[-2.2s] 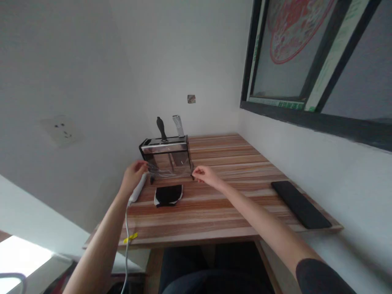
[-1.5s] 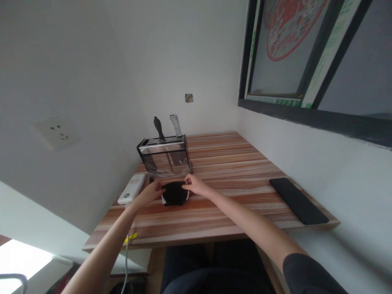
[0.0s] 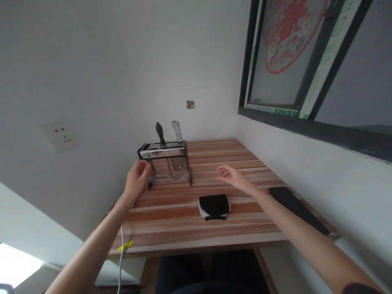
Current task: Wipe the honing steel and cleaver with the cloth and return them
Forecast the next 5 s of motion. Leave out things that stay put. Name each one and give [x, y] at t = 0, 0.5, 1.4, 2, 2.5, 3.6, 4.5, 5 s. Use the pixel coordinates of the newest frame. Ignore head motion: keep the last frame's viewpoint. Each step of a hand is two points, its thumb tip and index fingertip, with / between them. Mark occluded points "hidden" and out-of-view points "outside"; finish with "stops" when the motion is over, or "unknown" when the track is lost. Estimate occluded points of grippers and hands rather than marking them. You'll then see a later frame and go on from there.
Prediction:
black-framed metal knife rack: [166, 163] [167, 163] [166, 163] [176, 156] [203, 155] [206, 162] stops
honing steel with black handle: [162, 142] [163, 143] [162, 143] [173, 133] [201, 131] [206, 140] stops
left hand: [151, 166]/[150, 166] [142, 160]/[145, 148] [150, 165]/[155, 154] [160, 155]/[162, 145] [185, 155]/[185, 142] [190, 162]/[188, 149] [178, 148]/[177, 139] [195, 143]/[201, 141]
right hand: [217, 178]/[217, 171] [184, 158]/[185, 143] [182, 163]/[182, 145] [194, 154]/[192, 141] [223, 153]/[217, 142] [226, 162]/[221, 149] [230, 170]/[229, 166] [227, 185]/[225, 186]

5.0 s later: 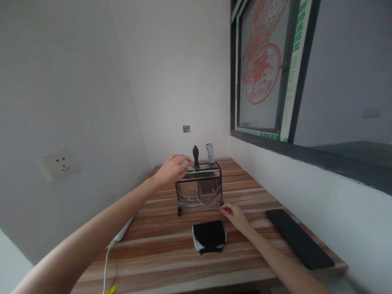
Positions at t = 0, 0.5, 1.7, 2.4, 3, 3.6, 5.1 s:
honing steel with black handle: [197, 164] [197, 164] [196, 164] [193, 152] [191, 144] [191, 141] [203, 211]
left hand: [187, 168]/[193, 165] [193, 159]/[202, 156] [196, 163]/[195, 167] [192, 145]/[190, 150] [189, 134]/[187, 138] [191, 128]/[189, 136] [189, 245]/[188, 251]
right hand: [222, 209]/[220, 211] [221, 213]/[219, 215] [219, 213]/[218, 216] [219, 213]/[217, 216] [219, 214]/[218, 217] [219, 214]/[218, 217] [214, 231]/[216, 226]

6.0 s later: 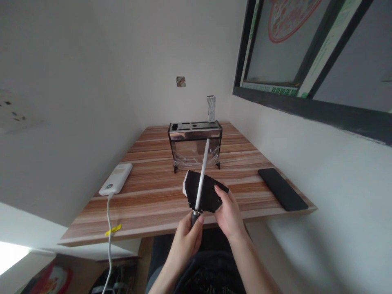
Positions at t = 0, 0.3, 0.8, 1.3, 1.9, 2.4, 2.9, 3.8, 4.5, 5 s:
black and white cloth: [204, 192] [200, 192] [199, 195] [198, 196] [207, 192] [207, 192] [200, 195] [202, 198] [233, 168] [235, 168]
honing steel with black handle: [200, 186] [201, 186] [211, 182] [210, 184] [216, 193] [216, 192] [211, 188] hidden [216, 206] [217, 208]
left hand: [205, 215]/[201, 226] [206, 215]/[202, 226] [209, 219]/[205, 230] [207, 222]/[206, 232] [214, 227]/[213, 229] [212, 226]/[212, 221] [208, 225]/[207, 217] unknown
right hand: [216, 187]/[215, 184] [225, 186]/[211, 188] [198, 204]/[197, 192] [195, 203]/[197, 192] [207, 193]/[204, 189] [208, 196]/[206, 184] [205, 201]/[198, 194] [200, 207]/[193, 195] [236, 162]/[227, 165] [242, 159]/[232, 162]

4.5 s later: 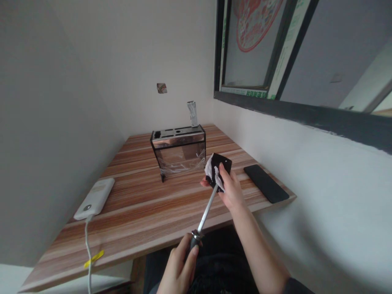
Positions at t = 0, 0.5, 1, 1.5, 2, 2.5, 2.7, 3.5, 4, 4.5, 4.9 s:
black and white cloth: [218, 170] [220, 169] [203, 183] [188, 200] [195, 200] [222, 180] [227, 181] [203, 192] [187, 200] [193, 201] [210, 189]
honing steel with black handle: [206, 210] [207, 212] [203, 202] [197, 188] [202, 189] [209, 213] [208, 215] [207, 210] [197, 188] [201, 190] [206, 206]
left hand: [198, 244]/[200, 242] [199, 248]/[202, 249] [198, 234]/[201, 235] [191, 220]/[196, 225] [200, 226]/[200, 232] [200, 244]/[202, 247] [194, 252]/[196, 256] [201, 241]/[203, 243] [194, 226]/[195, 228] [197, 227]/[198, 232] [201, 238]/[202, 242]
right hand: [219, 164]/[212, 168] [225, 160]/[216, 164] [206, 178]/[200, 178] [186, 204]/[180, 202] [196, 197]/[190, 198] [226, 175]/[219, 175] [231, 173]/[223, 175] unknown

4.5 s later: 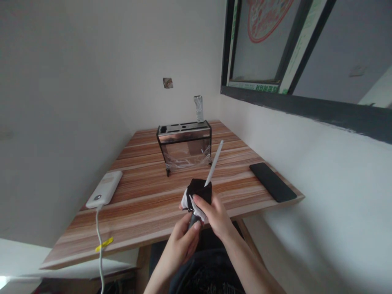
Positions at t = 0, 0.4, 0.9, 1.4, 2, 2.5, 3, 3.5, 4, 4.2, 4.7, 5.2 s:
black and white cloth: [197, 196] [214, 185] [237, 175] [224, 182] [196, 195] [202, 197] [227, 180] [234, 176] [208, 188] [196, 197] [198, 198] [223, 182]
honing steel with black handle: [206, 185] [210, 202] [217, 214] [213, 209] [204, 185] [208, 188] [212, 213] [214, 212] [208, 197] [203, 185] [205, 188] [212, 209]
left hand: [201, 221]/[202, 226] [204, 232]/[206, 236] [205, 248]/[207, 254] [206, 239]/[208, 243] [200, 218]/[203, 225] [203, 224]/[205, 229] [203, 244]/[205, 251] [201, 247]/[203, 249] [203, 226]/[206, 231] [200, 217]/[201, 224] [201, 219]/[200, 230] [207, 235]/[203, 246]
right hand: [194, 196]/[187, 197] [213, 181]/[207, 182] [237, 170]/[232, 169] [225, 176]/[219, 176] [193, 198]/[189, 201] [200, 195]/[195, 196] [227, 176]/[220, 177] [239, 167]/[230, 168] [208, 184]/[203, 189] [194, 198]/[191, 203] [193, 203]/[189, 200] [222, 177]/[216, 178]

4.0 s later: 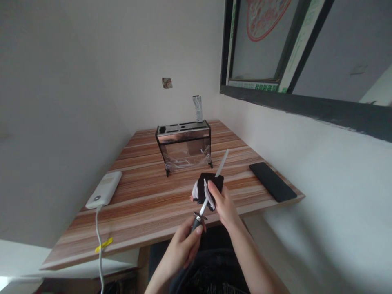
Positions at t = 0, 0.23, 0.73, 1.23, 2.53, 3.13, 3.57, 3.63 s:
black and white cloth: [208, 188] [195, 197] [197, 198] [223, 182] [199, 192] [194, 197] [210, 184] [212, 183]
honing steel with black handle: [208, 197] [202, 185] [204, 188] [211, 209] [205, 185] [202, 186] [207, 198] [208, 199]
left hand: [203, 226]/[205, 231] [199, 217]/[200, 224] [201, 219]/[199, 230] [206, 236]/[203, 246] [201, 219]/[199, 227] [200, 218]/[199, 225] [201, 227]/[201, 233] [201, 228]/[202, 234]
right hand: [207, 185]/[202, 189] [193, 198]/[190, 203] [192, 204]/[188, 201] [221, 177]/[216, 178] [198, 192]/[193, 190] [190, 200]/[187, 198] [207, 184]/[202, 181] [211, 181]/[205, 180]

